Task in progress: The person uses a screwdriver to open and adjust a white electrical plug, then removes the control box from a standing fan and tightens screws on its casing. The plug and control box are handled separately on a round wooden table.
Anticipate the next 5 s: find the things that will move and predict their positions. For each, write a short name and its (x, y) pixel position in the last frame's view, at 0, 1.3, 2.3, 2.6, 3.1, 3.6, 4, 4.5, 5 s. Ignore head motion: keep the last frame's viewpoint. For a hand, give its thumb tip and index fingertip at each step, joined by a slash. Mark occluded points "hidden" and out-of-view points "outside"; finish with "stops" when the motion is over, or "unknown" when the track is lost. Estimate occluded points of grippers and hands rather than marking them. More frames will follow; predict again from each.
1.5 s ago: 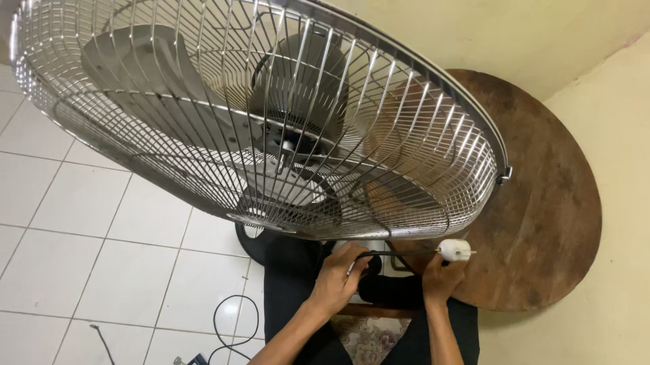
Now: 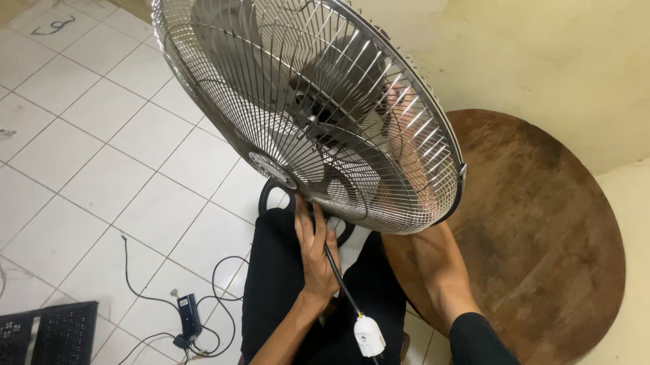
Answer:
standing fan with wire cage: (315, 112) (311, 113) (293, 102) (288, 108) (279, 106) (274, 106) (273, 105) (275, 105) (278, 108)
white plug with black cord: (369, 336) (347, 358) (221, 303) (208, 294) (206, 339) outside (303, 359) (341, 325) (389, 299)
black-handled screwdriver: hidden (390, 56) (400, 87) (403, 100) (475, 121) (428, 128) (429, 135) (432, 139) (441, 147)
black fan control box: hidden hidden hidden (399, 123) (404, 136) (404, 126) (404, 131) (406, 134) (413, 141)
left hand: (330, 230)/(318, 200) (318, 255)/(296, 226) (229, 205)/(236, 190) (216, 198)/(225, 186) (210, 227)/(217, 206) (252, 271)/(238, 244) (317, 238)/(321, 221) (368, 181)/(344, 156) (377, 174)/(361, 138)
right hand: (406, 104)/(401, 102) (384, 71)/(386, 64) (393, 101)/(399, 92) (397, 114)/(401, 103) (454, 120)/(448, 119) (386, 151)/(410, 108) (386, 154)/(414, 110) (384, 160)/(418, 117) (392, 164)/(425, 123)

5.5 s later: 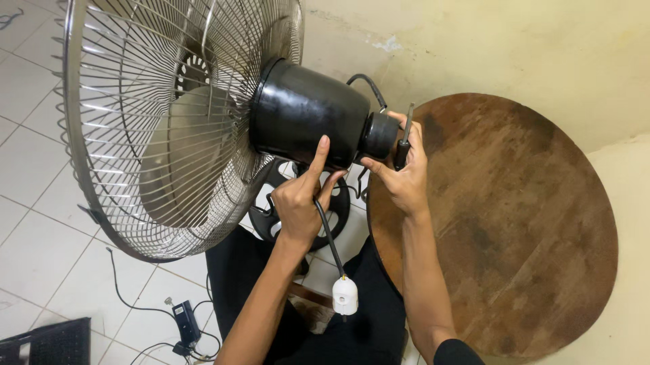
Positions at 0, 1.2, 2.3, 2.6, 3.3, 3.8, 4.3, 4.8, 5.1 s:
standing fan with wire cage: (247, 112) (244, 113) (327, 124) stops
white plug with black cord: (345, 296) (333, 284) (365, 335) (418, 306) (482, 185) (471, 256) stops
black-handled screwdriver: (404, 140) (409, 137) (453, 293) (448, 318) (443, 313) (435, 309) (464, 295) (462, 278) (429, 271)
black fan control box: (380, 136) (381, 129) (471, 260) (467, 287) (453, 279) (445, 273) (464, 274) (465, 270) (457, 263)
left hand: (343, 170)/(324, 135) (340, 172)/(324, 140) (348, 231)/(345, 217) (380, 240)/(380, 227) (427, 153)/(423, 146) (444, 227)/(444, 214) (441, 293)/(449, 249) (443, 284)/(446, 254) (432, 262)/(439, 264)
right hand: (357, 160)/(388, 116) (358, 155)/(394, 110) (496, 274)/(477, 258) (491, 297)/(466, 277) (464, 292)/(454, 288) (449, 288)/(444, 277) (477, 288)/(468, 282) (464, 283)/(460, 274) (425, 277)/(431, 272)

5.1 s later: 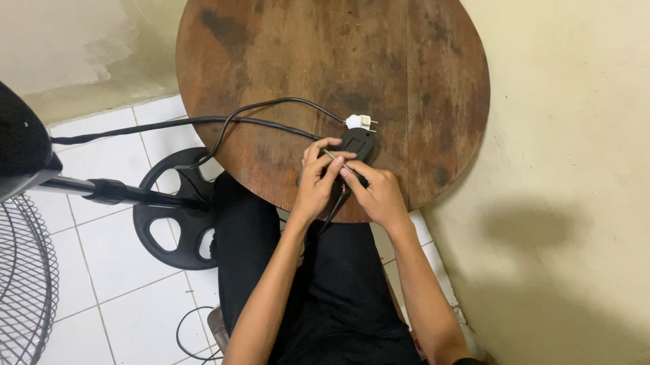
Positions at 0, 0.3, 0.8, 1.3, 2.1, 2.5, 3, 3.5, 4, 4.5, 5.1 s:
black-handled screwdriver: (343, 166) (338, 167) (322, 158) (339, 159) (336, 167) (338, 167) (342, 161) (349, 160) (342, 163) (353, 157) (397, 168)
left hand: (338, 158)/(346, 152) (289, 142)/(308, 146) (274, 132)/(271, 107) (317, 164)/(318, 150) (318, 167)/(324, 161) (320, 169)/(331, 160) (298, 144)/(285, 119) (325, 154)/(329, 150) (323, 155)/(326, 155) (347, 179)/(324, 145) (352, 189)/(318, 153)
right hand: (345, 176)/(347, 164) (355, 181)/(361, 170) (332, 162)/(336, 150) (354, 165)/(354, 158) (350, 175)/(354, 167) (347, 171)/(352, 166) (363, 162)/(366, 162) (362, 161)/(364, 161) (342, 173)/(354, 164) (359, 164)/(365, 158) (408, 163)/(408, 160)

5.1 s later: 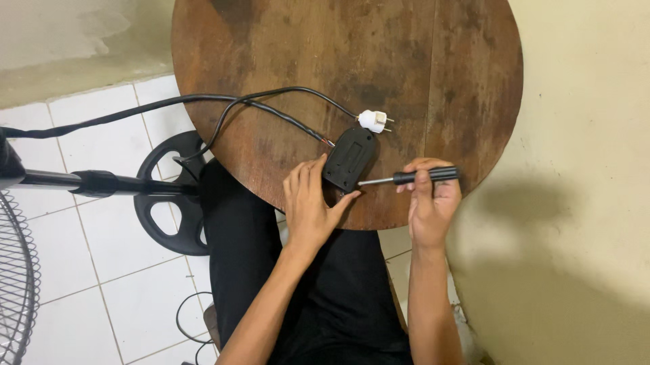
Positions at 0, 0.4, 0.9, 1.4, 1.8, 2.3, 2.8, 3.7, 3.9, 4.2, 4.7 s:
black-handled screwdriver: (408, 177) (390, 177) (382, 178) (369, 177) (359, 174) (365, 174) (362, 178) (361, 178) (362, 177) (365, 176) (365, 184)
left hand: (357, 195)/(322, 156) (356, 193)/(324, 154) (356, 192)/(325, 153) (357, 195)/(332, 154) (353, 182)/(348, 175) (352, 182)/(350, 177) (354, 185)/(351, 175) (357, 187)/(356, 170) (359, 195)/(355, 168) (357, 190)/(358, 172) (360, 198)/(364, 172)
right hand: (421, 172)/(421, 168) (390, 175)/(398, 170) (377, 179)/(384, 171) (351, 180)/(360, 168) (354, 183)/(356, 161) (353, 181)/(364, 157) (348, 186)/(355, 163) (350, 184)/(358, 166) (357, 183)/(365, 165) (360, 187)/(365, 164) (354, 193)/(370, 169)

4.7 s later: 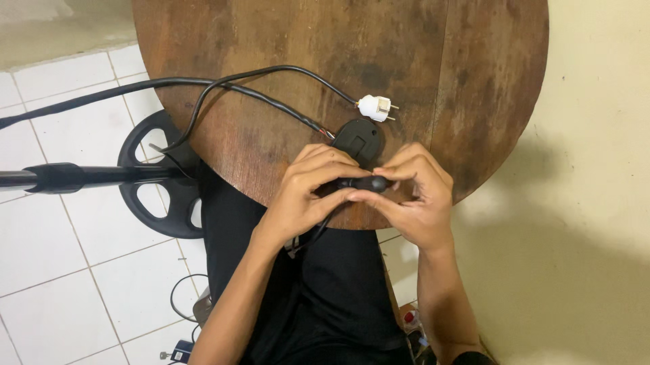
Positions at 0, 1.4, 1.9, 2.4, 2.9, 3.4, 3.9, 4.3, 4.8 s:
black-handled screwdriver: (367, 184) (407, 189) (376, 188) (354, 188) (351, 188) (347, 190) (342, 191) (342, 190) (360, 181)
black fan control box: (354, 148) (358, 157) (359, 158) (352, 156) (348, 156) (334, 157) (339, 158) stops
left hand: (360, 198)/(365, 168) (350, 195)/(333, 156) (349, 198)/(331, 155) (349, 197)/(329, 154) (347, 195)/(327, 149) (348, 194)/(354, 174) (355, 203)/(356, 180) (355, 199)/(347, 177) (356, 197)/(352, 175)
right hand: (353, 193)/(373, 168) (439, 199)/(447, 185) (372, 208)/(385, 183) (367, 205)/(387, 194) (388, 207)/(369, 189) (349, 201)/(371, 178) (344, 214)/(357, 197) (340, 213)/(349, 193) (347, 205)/(359, 183)

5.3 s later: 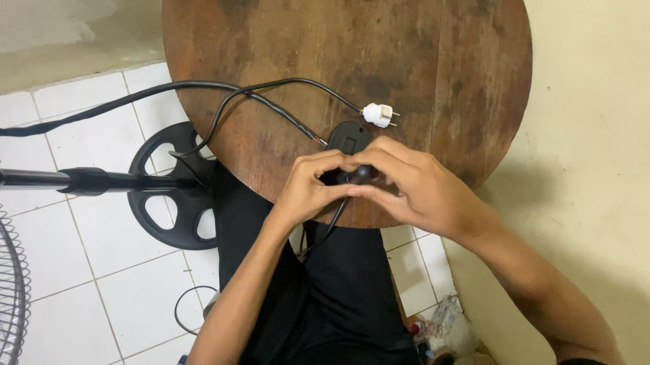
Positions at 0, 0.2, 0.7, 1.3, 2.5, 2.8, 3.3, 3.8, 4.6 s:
left hand: (361, 189)/(352, 166) (362, 192)/(356, 169) (358, 194)/(362, 173) (359, 196)/(364, 175) (351, 191)/(356, 174) (352, 193)/(358, 171) (355, 186)/(351, 166) (355, 192)/(359, 166) (355, 190)/(360, 169)
right hand: (359, 191)/(351, 167) (356, 185)/(356, 163) (358, 188)/(354, 158) (356, 196)/(355, 166) (357, 194)/(355, 158) (355, 189)/(357, 150) (348, 189)/(353, 153) (356, 181)/(361, 144) (365, 179)/(372, 146)

